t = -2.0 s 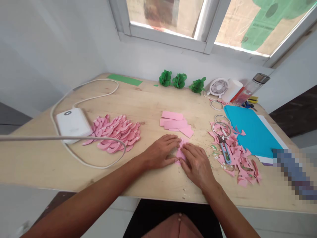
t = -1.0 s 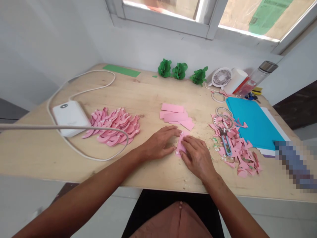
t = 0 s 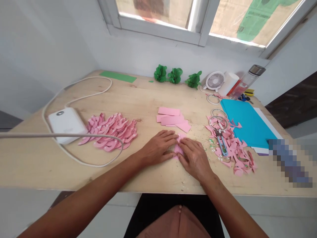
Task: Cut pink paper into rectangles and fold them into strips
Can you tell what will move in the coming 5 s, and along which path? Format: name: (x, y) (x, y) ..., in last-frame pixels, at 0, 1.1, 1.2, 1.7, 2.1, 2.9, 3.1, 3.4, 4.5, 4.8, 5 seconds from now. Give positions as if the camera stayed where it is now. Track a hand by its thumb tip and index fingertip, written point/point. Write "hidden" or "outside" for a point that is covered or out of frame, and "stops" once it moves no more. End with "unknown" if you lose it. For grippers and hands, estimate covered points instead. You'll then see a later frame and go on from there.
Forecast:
right hand: (179, 154)/(176, 144) (180, 154)/(178, 141) (180, 154)/(178, 141) (179, 153)/(178, 142) (179, 154)/(177, 142) (231, 134)/(228, 134) (229, 134)/(226, 135) (224, 133)/(225, 136) (224, 133)/(226, 138) (225, 134)/(228, 138) (229, 135)/(230, 138)

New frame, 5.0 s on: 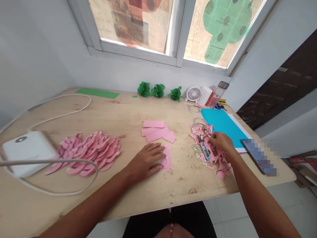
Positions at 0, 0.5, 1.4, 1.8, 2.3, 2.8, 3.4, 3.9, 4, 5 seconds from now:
white pen: hidden (215, 142) (215, 141) (219, 133) (228, 128) (227, 117) (206, 135) (186, 135) (180, 136) (181, 141)
right hand: (210, 140)/(212, 142) (215, 143)/(213, 143) (215, 138)/(214, 136) (218, 135)/(218, 134) (227, 129)/(228, 128) (224, 123)/(230, 116) (207, 132)/(202, 127) (184, 130)/(182, 133) (179, 133)/(174, 133) (171, 141)/(171, 141)

